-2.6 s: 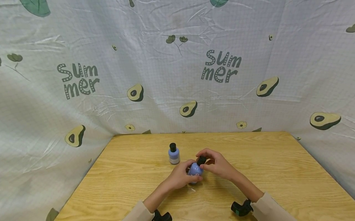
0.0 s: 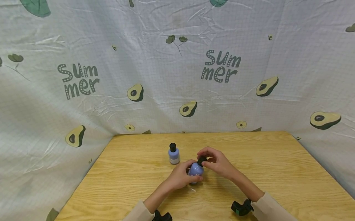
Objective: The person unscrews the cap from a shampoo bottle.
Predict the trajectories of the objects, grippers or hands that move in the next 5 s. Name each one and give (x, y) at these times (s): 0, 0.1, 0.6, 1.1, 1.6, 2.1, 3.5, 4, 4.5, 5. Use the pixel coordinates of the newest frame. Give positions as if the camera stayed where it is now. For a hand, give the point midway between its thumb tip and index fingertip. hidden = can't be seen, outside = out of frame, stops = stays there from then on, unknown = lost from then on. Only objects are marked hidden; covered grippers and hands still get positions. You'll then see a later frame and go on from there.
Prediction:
black bottle cap: (202, 160) (202, 160) (202, 160) (202, 160) (202, 160) (202, 160) (203, 160) (204, 159) (209, 152) (216, 147)
right hand: (196, 159) (196, 159) (196, 159) (196, 158) (196, 160) (196, 161) (196, 160) (198, 158) (204, 152) (211, 147)

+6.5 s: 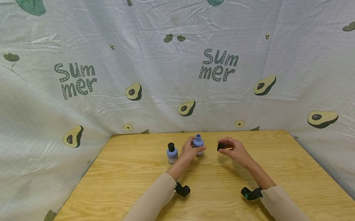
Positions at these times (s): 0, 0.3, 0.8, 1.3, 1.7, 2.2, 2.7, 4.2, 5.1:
left hand: (199, 141) (198, 140) (198, 141) (196, 142) (194, 148) (186, 157) (166, 154) (171, 151) (174, 151)
right hand: (217, 146) (216, 146) (215, 147) (214, 147) (214, 146) (211, 145) (210, 146) (211, 148) (209, 151)

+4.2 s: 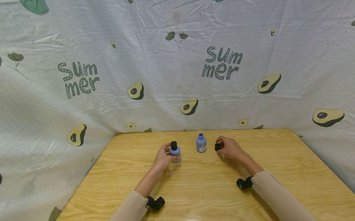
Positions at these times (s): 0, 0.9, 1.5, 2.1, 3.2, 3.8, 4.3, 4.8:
blue shampoo bottle: (175, 154) (177, 154) (185, 157) (191, 163) (196, 170) stops
black bottle cap: (174, 145) (176, 144) (187, 147) (196, 154) (202, 161) stops
left hand: (173, 150) (176, 150) (185, 154) (192, 161) (199, 170) stops
right hand: (214, 147) (212, 150) (203, 152) (200, 153) (198, 159) stops

